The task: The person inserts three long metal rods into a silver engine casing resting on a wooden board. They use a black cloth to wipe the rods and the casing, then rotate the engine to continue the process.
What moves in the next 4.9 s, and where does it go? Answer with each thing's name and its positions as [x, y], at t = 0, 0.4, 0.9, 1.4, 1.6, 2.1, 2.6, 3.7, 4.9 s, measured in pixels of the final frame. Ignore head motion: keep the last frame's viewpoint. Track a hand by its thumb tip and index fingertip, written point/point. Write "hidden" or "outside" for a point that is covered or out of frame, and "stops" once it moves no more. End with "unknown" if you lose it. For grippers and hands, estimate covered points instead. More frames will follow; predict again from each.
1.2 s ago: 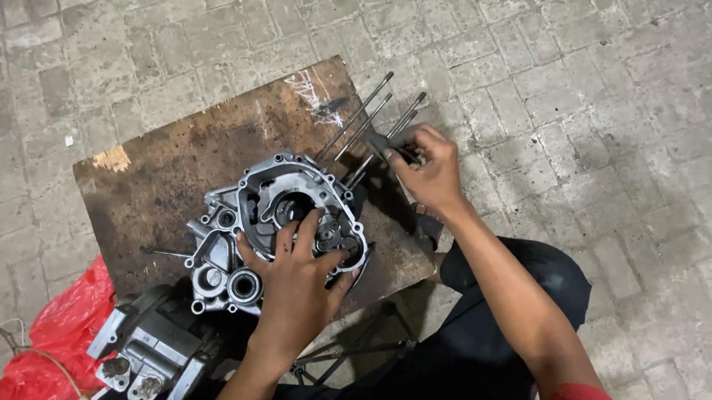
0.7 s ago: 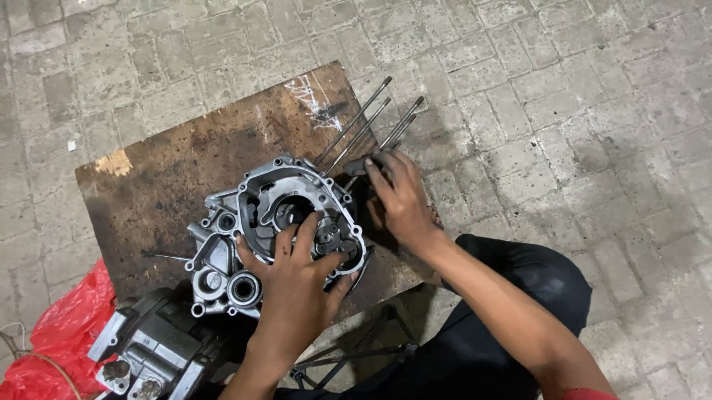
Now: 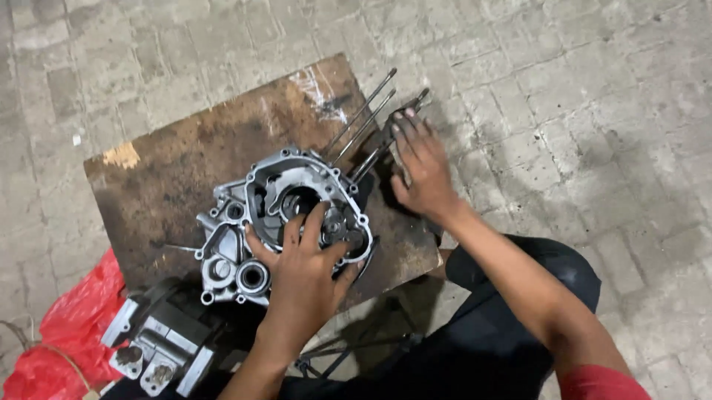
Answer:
small dark abrasive cloth: [398, 119] [370, 165] [402, 123] [391, 129] [363, 172] [395, 120] [379, 179] [393, 148] [396, 161]
right hand: [396, 170]/[392, 124] [384, 222]/[361, 175] [405, 166]/[392, 126] [400, 177]/[404, 167] [382, 230]/[384, 225] [408, 168]/[412, 171] [391, 210]/[380, 179] [402, 154]/[389, 142] [406, 167]/[400, 170]

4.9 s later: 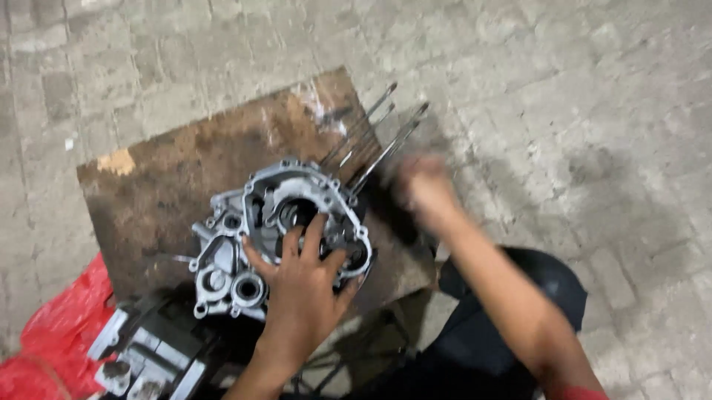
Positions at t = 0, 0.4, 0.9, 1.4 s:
small dark abrasive cloth: [394, 170] [400, 158] [379, 170] [408, 159]
right hand: [403, 176]/[397, 179] [404, 151]/[395, 147] [376, 171]/[369, 168] [412, 157]/[406, 167]

